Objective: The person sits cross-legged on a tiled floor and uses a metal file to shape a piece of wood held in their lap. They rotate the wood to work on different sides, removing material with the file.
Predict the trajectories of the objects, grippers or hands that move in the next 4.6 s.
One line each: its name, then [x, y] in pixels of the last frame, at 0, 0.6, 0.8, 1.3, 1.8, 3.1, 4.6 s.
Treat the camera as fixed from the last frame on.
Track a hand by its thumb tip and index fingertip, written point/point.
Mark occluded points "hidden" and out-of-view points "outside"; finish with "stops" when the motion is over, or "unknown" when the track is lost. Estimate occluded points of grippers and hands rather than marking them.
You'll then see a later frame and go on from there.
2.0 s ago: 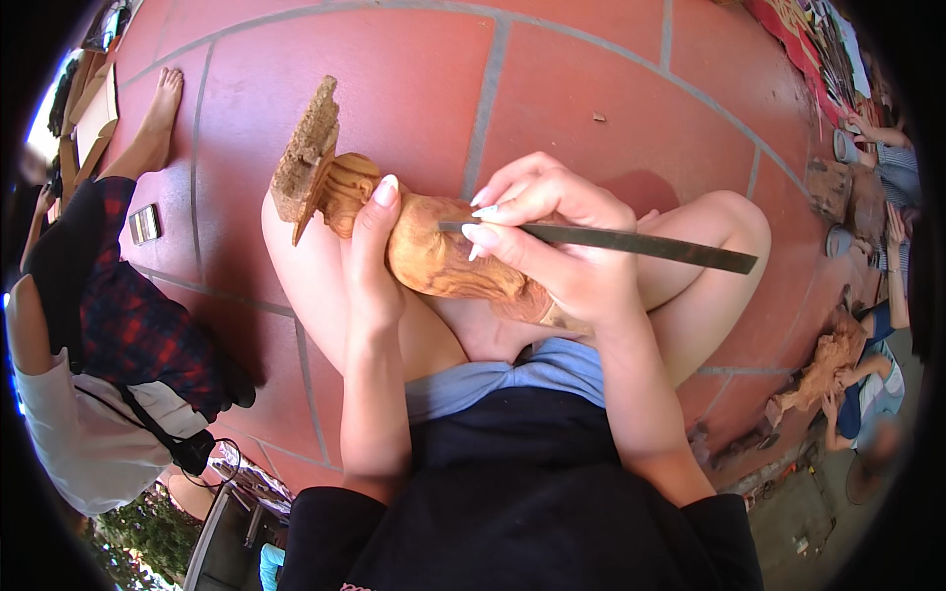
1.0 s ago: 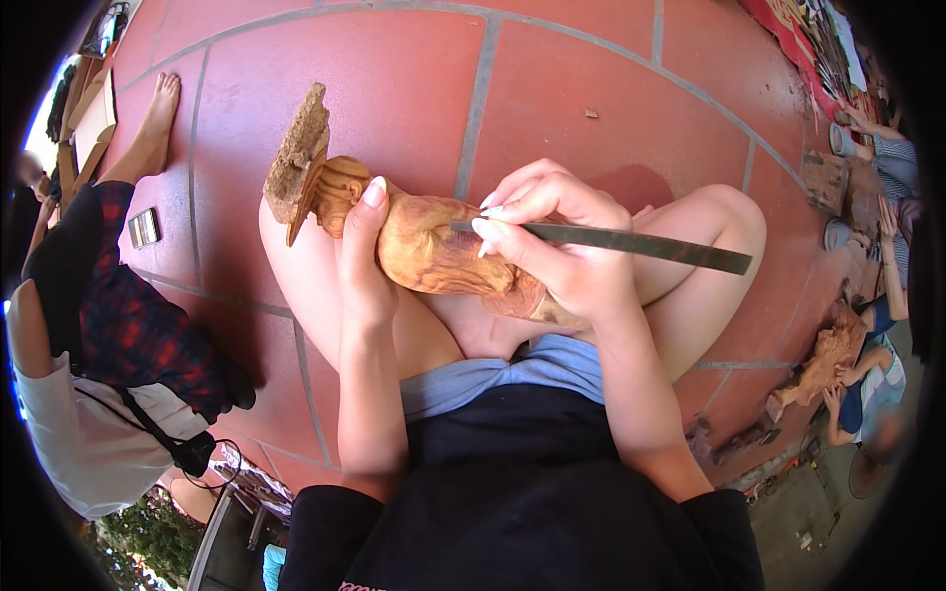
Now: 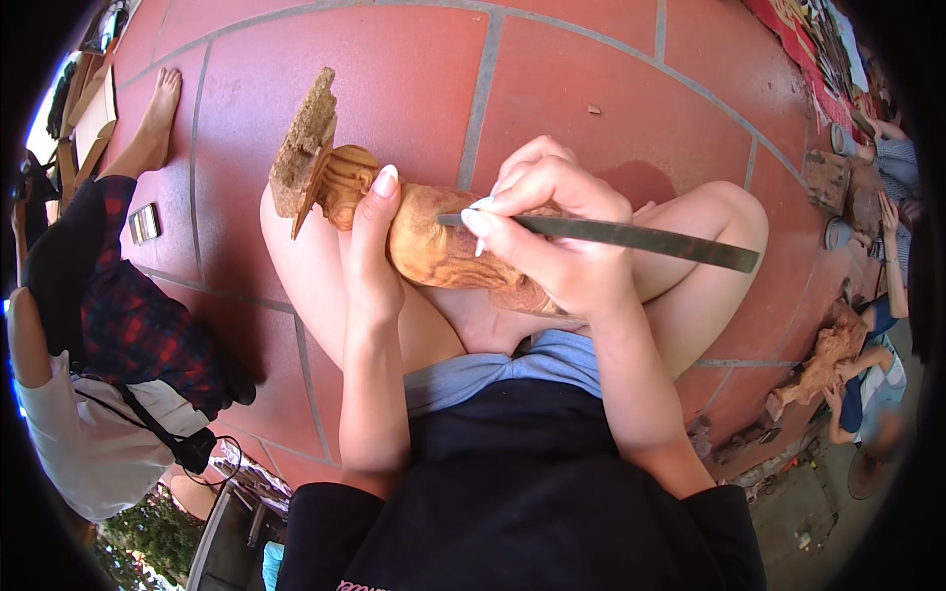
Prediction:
long flat metal file: [602, 232] [591, 232] [590, 232] [605, 230] [606, 242] [610, 175] [608, 166]
left hand: [374, 177]/[405, 185] [377, 178]/[410, 188] [384, 178]/[411, 187] [378, 186]/[400, 197] [392, 191]/[420, 204] [377, 176]/[412, 196] [386, 177]/[430, 199]
right hand: [475, 227]/[494, 222] [478, 226]/[490, 220] [481, 231]/[491, 223] [489, 232]/[501, 225] [509, 249]/[513, 232] [463, 232]/[471, 236] [479, 233]/[475, 226]

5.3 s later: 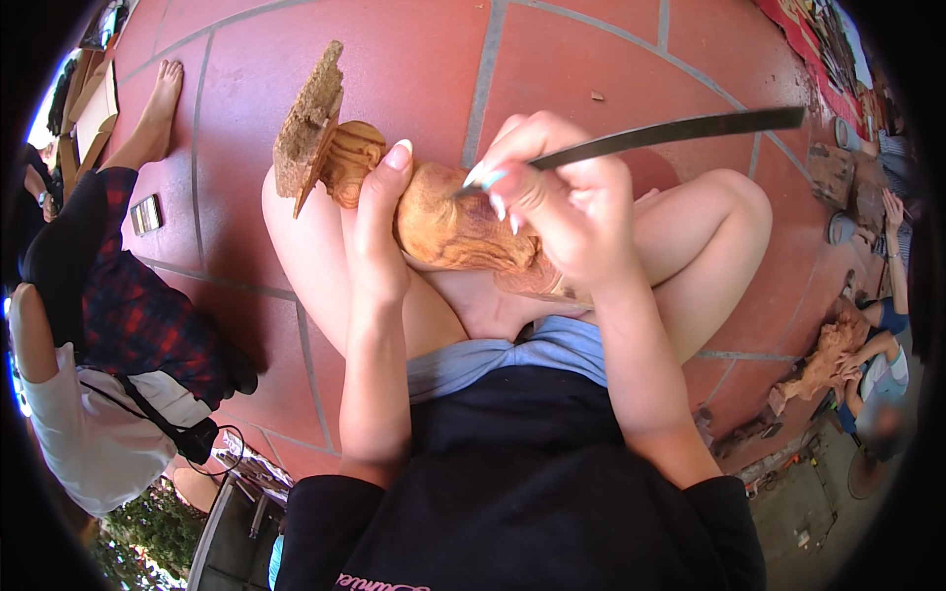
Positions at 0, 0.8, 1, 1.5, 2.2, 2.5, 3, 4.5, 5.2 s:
carved wooden figurine: [436, 219] [439, 218] [441, 217] [444, 218] [467, 222] [465, 221] [460, 228] [488, 227] [484, 224]
long flat metal file: [621, 142] [608, 127] [608, 134] [627, 141] [649, 166] [652, 145] hidden [691, 344] [671, 269]
left hand: [385, 150]/[425, 169] [388, 152]/[420, 166] [392, 151]/[421, 167] [401, 156]/[418, 169] [463, 157]/[473, 181] [459, 151]/[467, 170] [441, 167]/[459, 173] [500, 158]/[461, 174] [499, 156]/[473, 166]
right hand: [492, 177]/[488, 185] [496, 179]/[487, 188] [499, 184]/[490, 192] [510, 187]/[505, 196] [555, 198]/[529, 209] [550, 171]/[531, 182] unknown

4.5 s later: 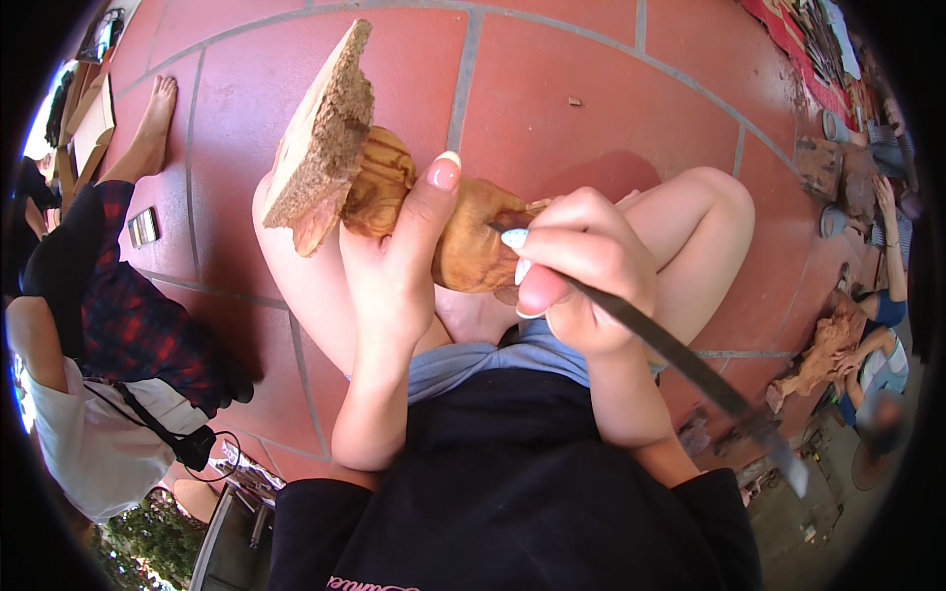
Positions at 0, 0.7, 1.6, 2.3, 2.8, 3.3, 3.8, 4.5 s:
carved wooden figurine: [446, 229] [444, 227] [446, 228] [446, 229] [457, 233] [466, 274] [479, 270] [437, 253]
long flat metal file: [650, 334] [628, 261] [622, 267] [626, 256] [639, 258] [703, 247] [759, 291] [678, 235]
left hand: [455, 164]/[421, 181] [454, 163]/[434, 173] [446, 165]/[435, 183] [449, 166]/[437, 186] [451, 167]/[439, 186] [459, 258]/[425, 223] [458, 227]/[438, 211] [391, 212]/[391, 204]
right hand: [489, 284]/[520, 248] [532, 248]/[531, 233] [526, 246]/[526, 237] [526, 243]/[525, 235] [541, 244]/[539, 234] [657, 233]/[647, 221] [764, 307]/[702, 246] [673, 212]/[616, 174]

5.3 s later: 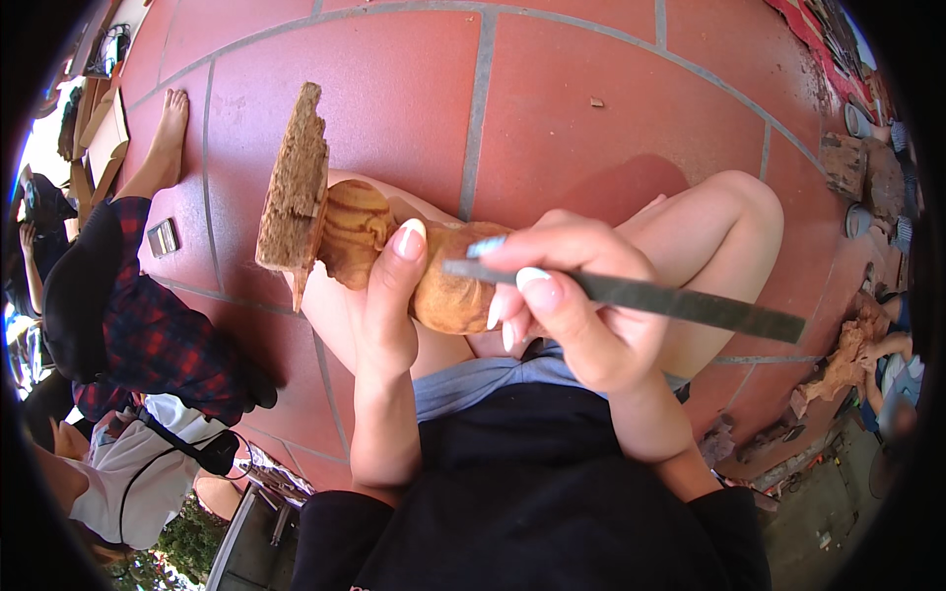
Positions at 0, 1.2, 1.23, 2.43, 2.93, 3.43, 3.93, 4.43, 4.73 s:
carved wooden figurine: [439, 275] [458, 282] [456, 281] [446, 269] [449, 279] [459, 309] [452, 314] [461, 310] [448, 279]
long flat metal file: [625, 293] [648, 285] [646, 285] [662, 260] [659, 248] [678, 271] [668, 289] [675, 289] [667, 256]
left hand: [401, 233]/[423, 226] [415, 234]/[424, 218] [414, 233]/[423, 218] [385, 216]/[397, 213] [388, 232]/[421, 241] [405, 288]/[426, 251] [389, 305]/[424, 263] [415, 321]/[393, 230] [466, 303]/[454, 232]
right hand: [523, 277]/[505, 266] [544, 303]/[539, 281] [540, 301]/[534, 281] [546, 265]/[544, 248] [553, 252]/[543, 246] [574, 272]/[566, 268] [559, 289]/[552, 287] [589, 298]/[566, 284] [572, 280]/[541, 278]

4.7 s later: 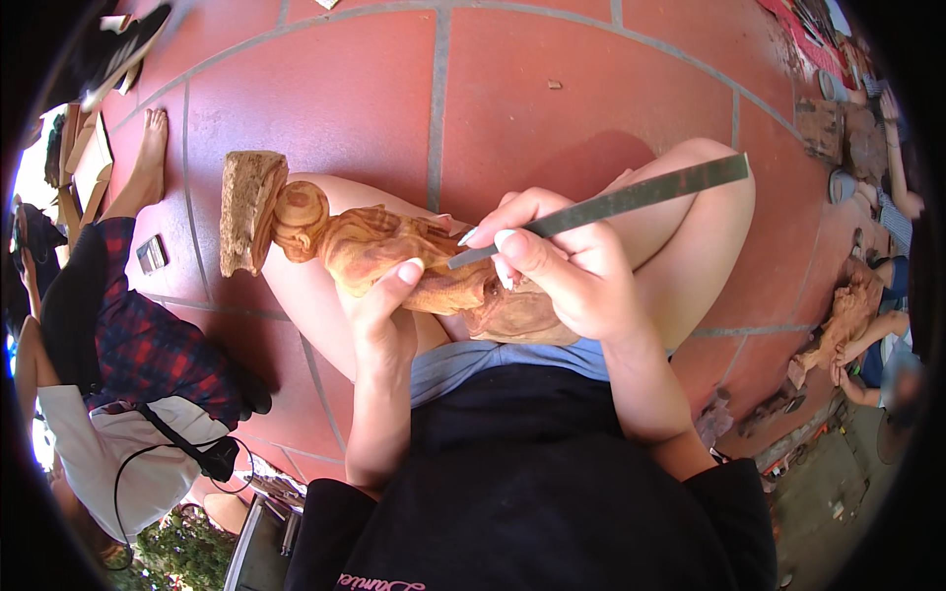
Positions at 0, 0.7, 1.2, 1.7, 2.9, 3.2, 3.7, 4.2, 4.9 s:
carved wooden figurine: [399, 254] [404, 249] [405, 240] [406, 238] [438, 218] [443, 215] [440, 227] [456, 164] [444, 213]
long flat metal file: [600, 208] [571, 144] [581, 131] [577, 136] [800, 151] [794, 162] [771, 140] [765, 128] [757, 130]
left hand: [414, 273]/[405, 212] [432, 287]/[412, 209] [431, 270]/[410, 205] [437, 268]/[419, 206] [367, 192]/[435, 176] [363, 196]/[444, 173] [413, 223]/[411, 183] [513, 183]/[411, 132] [437, 199]/[374, 108]
right hand: [504, 239]/[478, 242] [453, 238]/[456, 242] [451, 220]/[453, 227] [462, 216]/[460, 228] [768, 168]/[788, 125] [767, 173]/[796, 135] [754, 152]/[758, 129] [751, 134]/[753, 118] [747, 134]/[760, 109]

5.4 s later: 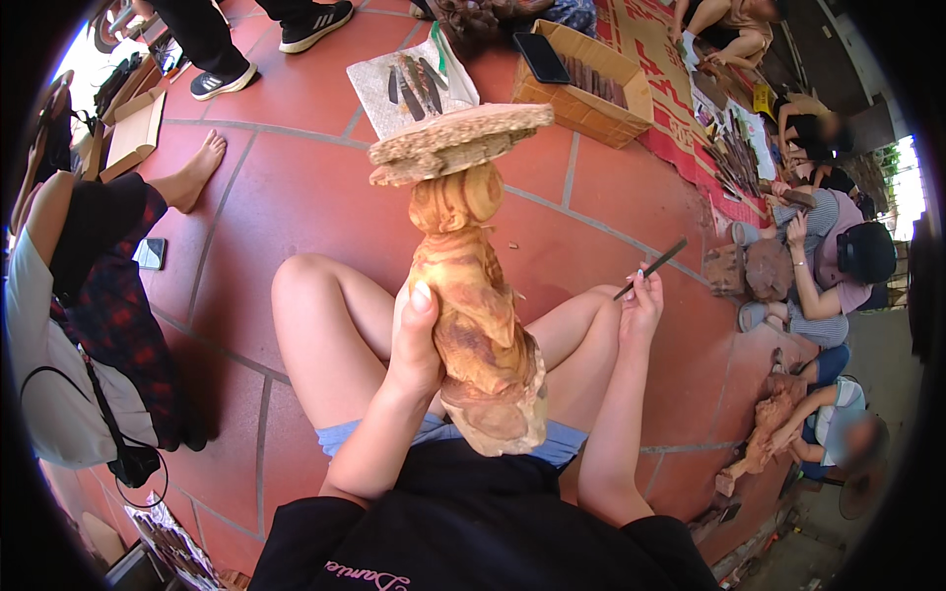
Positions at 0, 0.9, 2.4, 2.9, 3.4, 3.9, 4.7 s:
carved wooden figurine: [469, 303] [419, 308] [433, 342] [431, 329] [408, 337] [408, 336] [439, 302]
long flat metal file: [650, 269] [536, 295] [546, 327] [530, 313] [520, 317] [522, 324] [597, 302]
left hand: [419, 292]/[467, 246] [370, 297]/[422, 267] [465, 365]/[458, 312] [473, 358]/[450, 299] [451, 365]/[431, 314] [450, 365]/[427, 308] [417, 295]/[455, 261]
right hand: [639, 275]/[645, 263] [536, 286]/[509, 279] [498, 327]/[487, 325] [501, 299]/[480, 296] [465, 315]/[470, 325] [462, 322]/[470, 331] [556, 298]/[540, 292]

